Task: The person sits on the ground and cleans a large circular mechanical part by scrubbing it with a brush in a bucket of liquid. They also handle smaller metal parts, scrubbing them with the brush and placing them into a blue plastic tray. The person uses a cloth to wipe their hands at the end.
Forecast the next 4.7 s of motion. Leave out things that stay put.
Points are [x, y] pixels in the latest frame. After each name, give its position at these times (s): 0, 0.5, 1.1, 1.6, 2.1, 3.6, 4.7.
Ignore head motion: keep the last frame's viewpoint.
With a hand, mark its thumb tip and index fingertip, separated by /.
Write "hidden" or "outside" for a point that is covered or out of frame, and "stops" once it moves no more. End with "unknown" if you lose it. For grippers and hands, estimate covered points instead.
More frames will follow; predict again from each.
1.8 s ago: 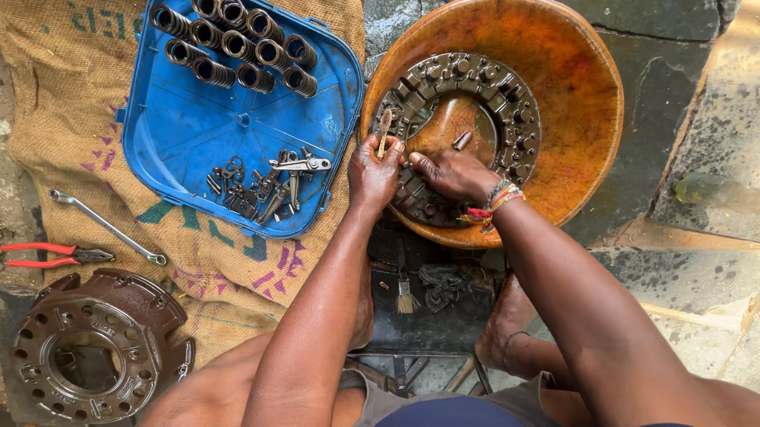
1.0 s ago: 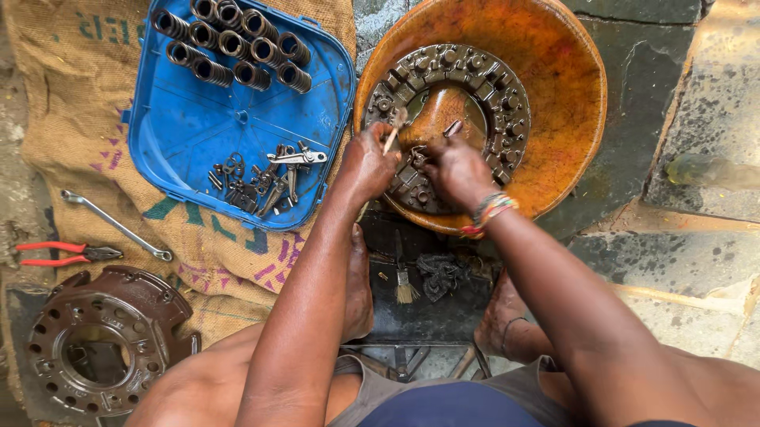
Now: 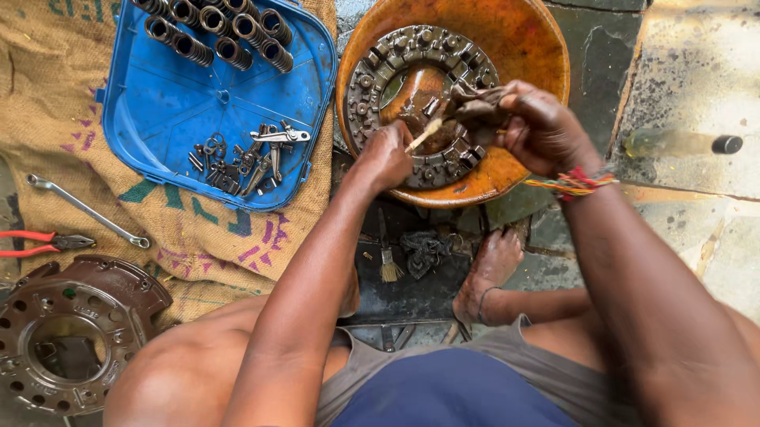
cream toothbrush: [419, 139] [431, 167] [430, 168] [417, 166] [406, 165] [397, 165] [409, 165]
bunch of dark metal levers: [477, 104] [519, 134] [469, 145] [459, 146] [461, 149] [464, 140] [465, 140]
left hand: [396, 157]/[406, 151] [412, 167]/[409, 168] [422, 163]/[412, 160] [420, 162]/[411, 166] [386, 159]/[387, 158] [379, 157]/[372, 163] [388, 164]/[383, 172]
right hand: [508, 100]/[499, 96] [536, 98]/[521, 104] [463, 167]/[458, 128] [446, 159]/[444, 133] [469, 166]/[450, 155] [459, 154]/[451, 138] [464, 147]/[449, 137]

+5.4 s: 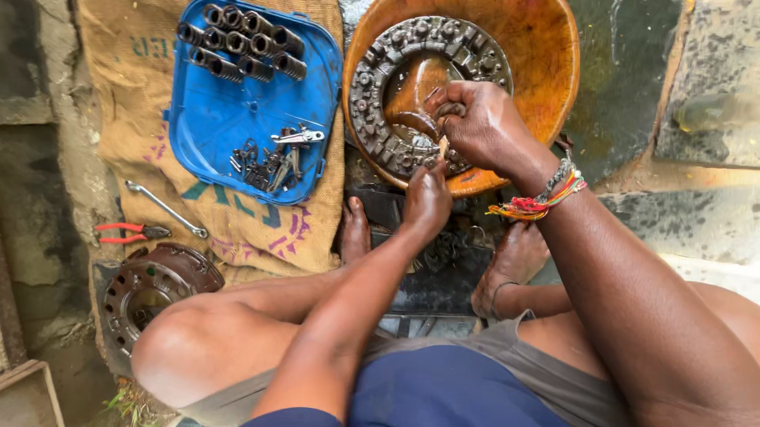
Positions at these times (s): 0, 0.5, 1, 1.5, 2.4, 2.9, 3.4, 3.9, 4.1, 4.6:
cream toothbrush: [442, 154] [452, 191] [449, 172] [455, 192] [435, 178] [454, 172] [430, 182] [414, 179] [396, 176] [362, 116]
bunch of dark metal levers: [446, 111] [432, 133] [445, 124] [475, 111] [482, 106] [480, 98] [478, 104] [476, 102] [476, 114] [438, 104]
left hand: [443, 173]/[440, 169] [446, 201]/[452, 198] [443, 194]/[439, 198] [450, 199]/[447, 196] [417, 184]/[422, 189] [438, 176]/[441, 182] [412, 178]/[416, 183] [404, 193]/[399, 194] [382, 202]/[379, 184] [337, 152]/[342, 131]
right hand: [448, 125]/[433, 112] [423, 129]/[429, 139] [438, 109]/[435, 127] [455, 94]/[451, 111] [458, 99]/[458, 107] [452, 95]/[452, 104] [455, 104]/[454, 110] [474, 122]/[483, 90] [477, 125]/[481, 102] [431, 122]/[434, 116]

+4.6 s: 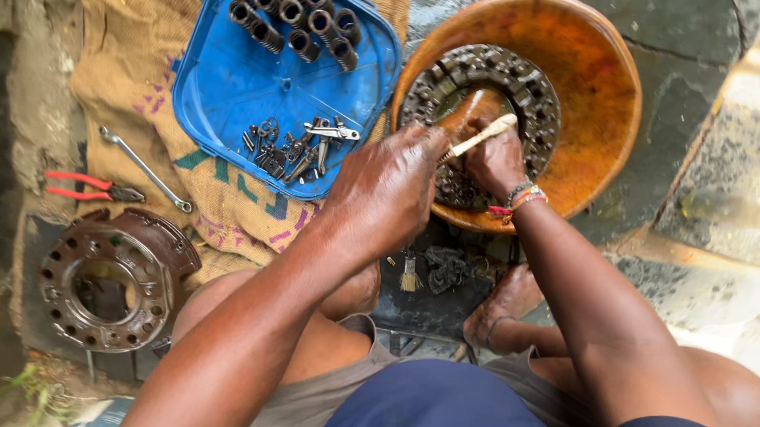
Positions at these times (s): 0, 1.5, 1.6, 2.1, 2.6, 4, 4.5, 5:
cream toothbrush: [470, 142] [375, 143] [378, 156] [347, 174] [378, 154] [406, 159] [410, 200] [420, 242]
bunch of dark metal levers: [475, 128] [476, 94] [465, 92] [440, 98] [447, 97] [454, 100] [435, 152] [462, 197]
left hand: [429, 172]/[439, 150] [398, 162]/[407, 147] [399, 159]/[404, 147] [348, 168]/[353, 166] [373, 139]/[372, 134] [391, 173]/[398, 154] [413, 208]/[414, 185] [423, 228]/[424, 220]
right hand: [464, 144]/[466, 138] [506, 76]/[483, 79] [477, 63]/[460, 71] [440, 114]/[433, 101] [449, 99]/[434, 97] [444, 109]/[443, 88] [415, 155]/[420, 164] [458, 183]/[451, 191]

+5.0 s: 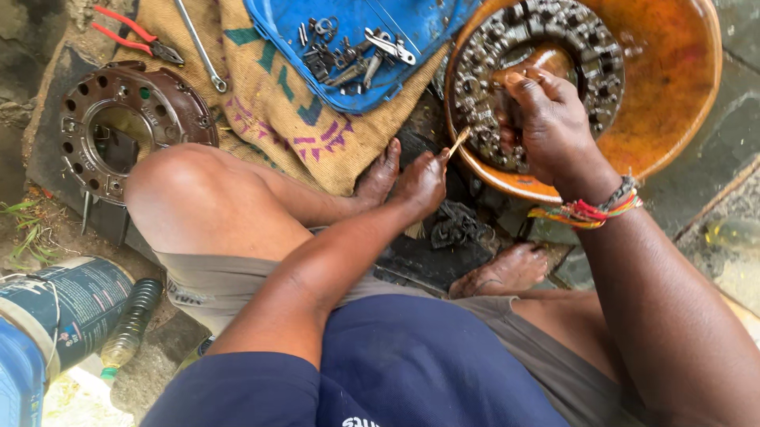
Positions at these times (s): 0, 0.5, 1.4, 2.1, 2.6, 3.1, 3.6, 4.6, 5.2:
cream toothbrush: [455, 146] [539, 195] [540, 161] stops
bunch of dark metal levers: [513, 104] [576, 140] [632, 143] [673, 208] outside stops
dark grey cloth rag: [455, 225] hidden hidden outside [577, 208] [567, 219] [570, 224] [631, 118] [594, 143]
left hand: [445, 162]/[446, 160] [518, 193]/[512, 187] [485, 210]/[478, 203] outside [639, 280]/[675, 221] [562, 318]/[543, 300] [523, 241]/[598, 262] [643, 246]/[664, 131] [583, 192]/[582, 171]
right hand: [517, 83]/[507, 92] [571, 138]/[571, 122] [602, 143]/[628, 117] outside/[758, 19] [729, 257]/[560, 189] [691, 377]/[577, 182] outside/[651, 161] [609, 156]/[582, 88] [485, 239]/[487, 169]

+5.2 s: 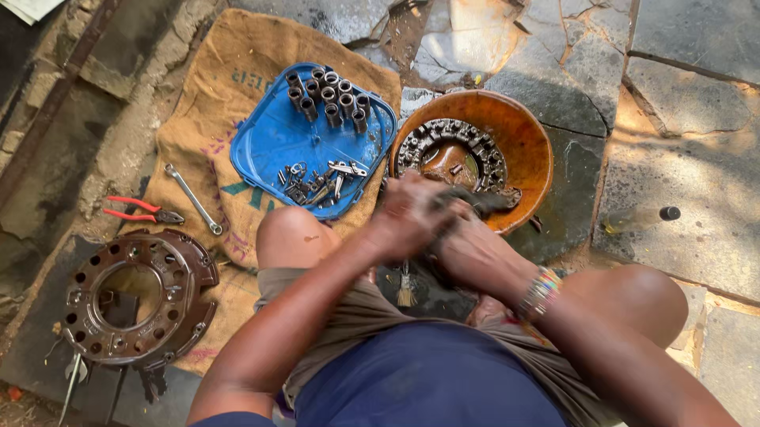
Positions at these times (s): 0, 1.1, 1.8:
dark grey cloth rag: [461, 204] [482, 233] [422, 219]
left hand: [457, 215]/[457, 213] [494, 243]/[503, 246] [329, 65]/[359, 41]
right hand: [425, 266]/[408, 221] [491, 248]/[483, 207] [417, 216]/[406, 206]

